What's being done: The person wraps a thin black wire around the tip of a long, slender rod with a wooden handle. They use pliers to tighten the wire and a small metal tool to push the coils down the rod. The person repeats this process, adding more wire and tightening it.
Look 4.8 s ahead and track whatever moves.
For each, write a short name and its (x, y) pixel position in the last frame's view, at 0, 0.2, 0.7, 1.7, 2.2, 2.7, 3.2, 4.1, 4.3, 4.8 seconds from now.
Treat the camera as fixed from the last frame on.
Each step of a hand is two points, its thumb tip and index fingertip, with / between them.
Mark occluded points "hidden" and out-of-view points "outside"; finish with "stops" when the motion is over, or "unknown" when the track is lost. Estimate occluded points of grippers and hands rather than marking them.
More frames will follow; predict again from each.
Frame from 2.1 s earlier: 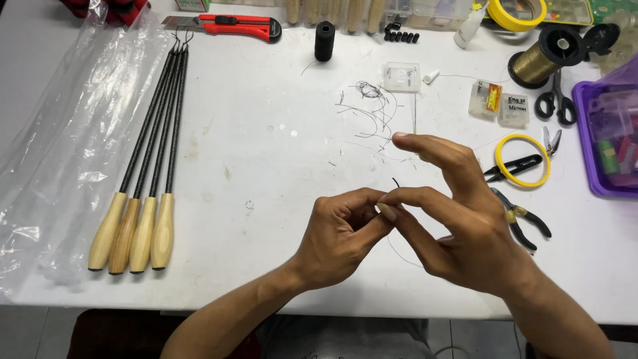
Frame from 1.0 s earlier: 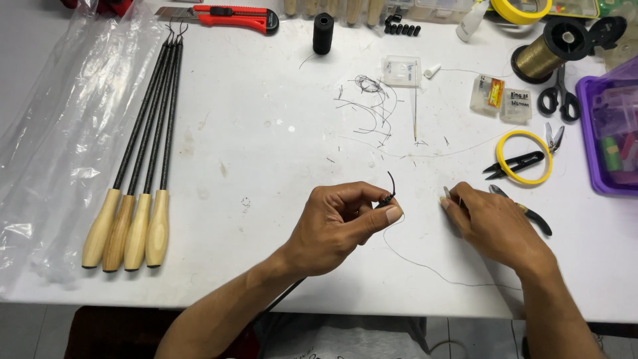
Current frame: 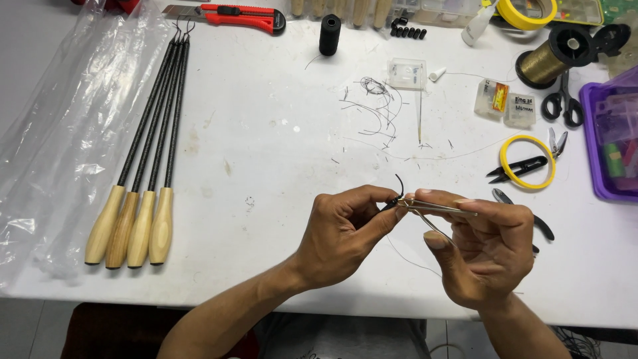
black rod with hooked wire tip: (387, 206) (387, 207) (386, 207) (384, 205) (386, 204) (291, 293) (295, 294) stops
metal nail clipper: (429, 210) (427, 211) (423, 214) (417, 217) (418, 216) (468, 203) (478, 211) stops
thin black wrapping wire: (412, 262) (412, 263) (411, 262) (411, 260) (415, 261) (441, 277) (428, 264) (435, 228) (439, 228) (443, 231)
left hand: (402, 211)/(407, 205) (402, 211)/(407, 204) (401, 211)/(407, 201) (398, 207)/(403, 203) (397, 209)/(403, 203) (399, 212)/(401, 210) (404, 217)/(406, 215) (401, 224)/(370, 225) (401, 221)/(388, 231) (403, 228)/(381, 224)
right hand: (436, 239)/(469, 210) (433, 239)/(466, 210) (430, 244)/(462, 219) (419, 243)/(450, 226) (421, 241)/(445, 225) (458, 206)/(471, 169) (447, 234)/(403, 203) (446, 231)/(443, 237) (450, 230)/(448, 236) (454, 232)/(452, 236)

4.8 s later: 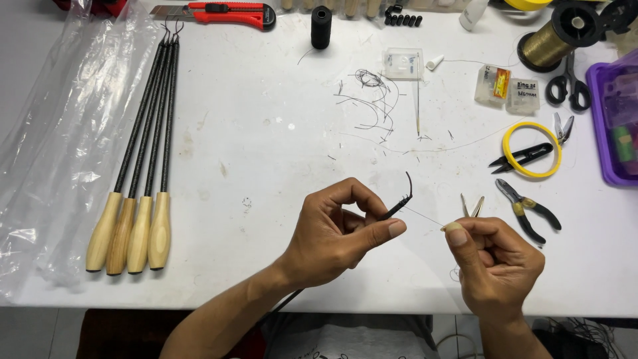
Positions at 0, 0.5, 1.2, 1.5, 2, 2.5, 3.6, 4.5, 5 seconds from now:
black rod with hooked wire tip: (292, 295) (295, 298) (299, 301) (298, 303) (292, 302) (294, 303) (411, 203) (294, 296) (293, 296)
thin black wrapping wire: (442, 227) (439, 228) (440, 218) (435, 233) (437, 231) (437, 232) (436, 242) (434, 234) (435, 229)
left hand: (399, 226)/(376, 223) (406, 234)/(390, 225) (404, 234)/(413, 226) (410, 234)/(417, 217) (394, 223)/(408, 218) (403, 234)/(393, 231) (392, 220)/(401, 203) (390, 224)/(403, 204) (387, 222)/(406, 206)
right hand: (454, 227)/(452, 231) (453, 229)/(450, 231) (461, 209)/(447, 216) (456, 229)/(444, 227) (451, 238)/(454, 233) (449, 240)/(451, 235) (448, 255)/(449, 240) (447, 246)/(445, 236) (440, 240)/(445, 231)

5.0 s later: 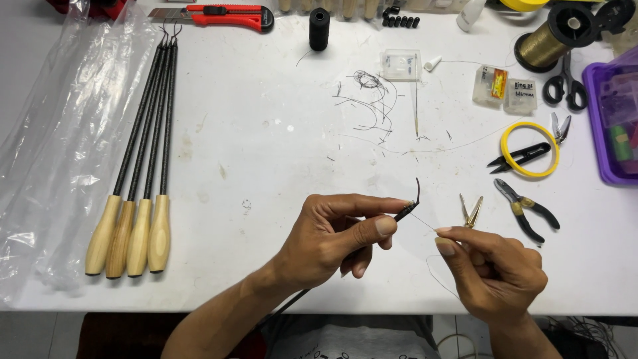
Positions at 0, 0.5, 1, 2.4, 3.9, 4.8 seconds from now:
black rod with hooked wire tip: (295, 298) (296, 299) (297, 297) (299, 302) (288, 299) (369, 196)
thin metal needle tool: (416, 107) (416, 107) (416, 107) (416, 107) (416, 107) (430, 75)
thin black wrapping wire: (436, 230) (443, 232) (448, 230) (438, 233) (412, 222) (413, 222)
left hand: (388, 224)/(406, 207) (396, 228)/(383, 230) (390, 221)/(401, 231) (394, 224)/(414, 233) (398, 221)/(400, 222) (384, 203)/(386, 202)
right hand: (441, 241)/(446, 232) (450, 237)/(458, 230) (456, 237)/(463, 228) (442, 240)/(450, 231) (420, 228)/(422, 228) (431, 89)/(435, 99)

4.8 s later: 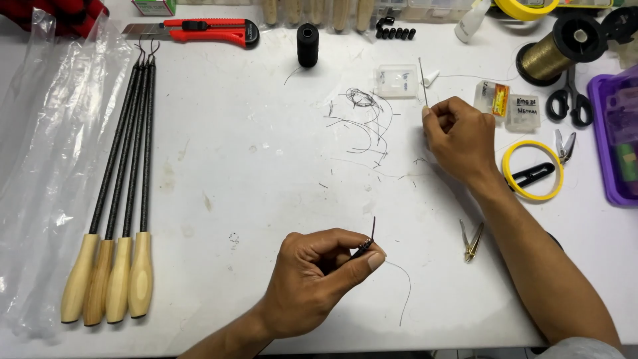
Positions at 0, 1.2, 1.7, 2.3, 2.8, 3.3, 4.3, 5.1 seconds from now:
thin metal needle tool: (426, 100) (437, 96) (475, 299) (426, 303) (426, 300) (483, 196) (410, 125) (410, 135)
thin black wrapping wire: (409, 282) (407, 286) (400, 296) (394, 301) (394, 302) (396, 301) (401, 298) (467, 219)
left hand: (377, 259)/(380, 256) (376, 256)/(379, 257) (375, 253)/(376, 257) (372, 256)/(374, 255) (371, 257)/(373, 256) (373, 260)/(376, 261) (372, 259)/(371, 260) (390, 257)/(390, 260)
right hand: (427, 111)/(431, 122) (443, 96)/(442, 105) (494, 303)/(503, 294) (444, 300)/(452, 301) (443, 299)/(451, 297) (499, 205)/(507, 206) (399, 128)/(416, 141) (559, 182)/(565, 204)

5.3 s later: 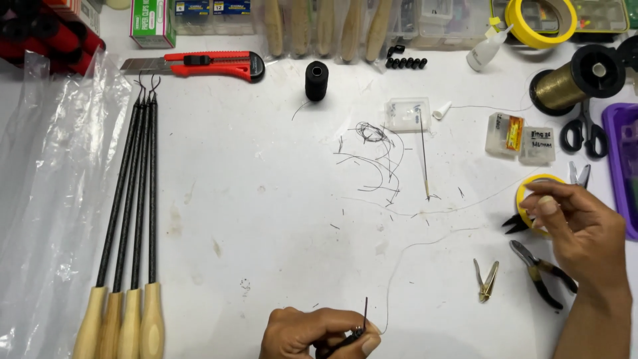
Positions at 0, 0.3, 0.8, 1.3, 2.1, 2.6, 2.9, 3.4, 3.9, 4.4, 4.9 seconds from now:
black rod with hooked wire tip: (347, 341) (342, 324) (299, 328) outside outside outside outside outside outside outside outside
metal nail clipper: (485, 281) (485, 281) (439, 292) (441, 285) (384, 292) (403, 282) (404, 293) (409, 292) (410, 268) (413, 269) (397, 321)
thin black wrapping wire: (409, 247) (369, 263) (341, 288) (361, 315) (351, 338) (362, 340) (361, 337) (357, 337) (348, 343) (349, 320) (356, 318)
left hand: (376, 332)/(373, 338) (369, 321)/(365, 322) (317, 336)/(322, 340) (339, 348)/(342, 349) outside/(346, 348) (342, 355)/(346, 341) (339, 354)/(344, 340) (331, 355)/(340, 325) outside/(339, 320) outside/(338, 320) outside/(350, 336)
right hand: (543, 198)/(535, 186) (505, 202)/(503, 192) (439, 305)/(452, 287) (445, 312)/(449, 310) (362, 357)/(375, 315) (384, 328)/(396, 306) (380, 325)/(403, 326) (380, 322)/(409, 327) (420, 275)/(408, 298) (411, 305)/(421, 277) outside/(424, 356)

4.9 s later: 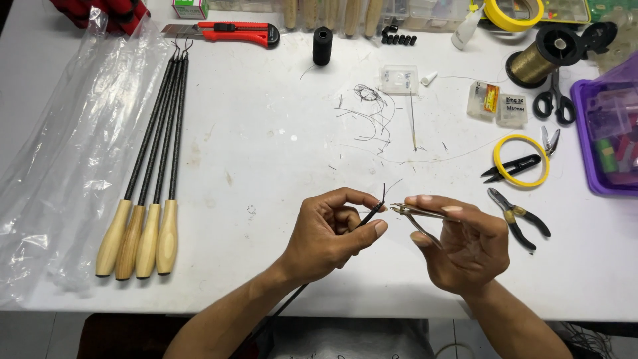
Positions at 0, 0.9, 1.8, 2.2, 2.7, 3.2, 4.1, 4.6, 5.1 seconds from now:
black rod with hooked wire tip: (294, 296) (296, 294) (297, 293) (297, 294) (297, 294) (291, 296) (285, 300) (347, 254) (381, 250)
metal nail clipper: (421, 216) (406, 233) (404, 236) (404, 238) (409, 229) (436, 222) (457, 229) stops
thin black wrapping wire: (388, 190) (382, 198) (381, 196) (382, 195) (384, 195) (383, 191) (397, 235) (385, 245) hidden
left hand: (380, 226)/(381, 211) (384, 235)/(390, 232) (384, 235)/(389, 236) (384, 235)/(385, 239) (385, 234)/(392, 233) (387, 237)/(392, 239) (385, 227)/(387, 236) (342, 190)/(363, 202) (374, 263)/(372, 252)
right hand: (414, 237)/(449, 211) (404, 257)/(442, 248) (402, 254)/(436, 251) (402, 249)/(434, 251) (413, 252)/(445, 246) (429, 228)/(442, 236) (413, 241)/(408, 249) (397, 257)/(389, 256) (397, 248)/(390, 249)

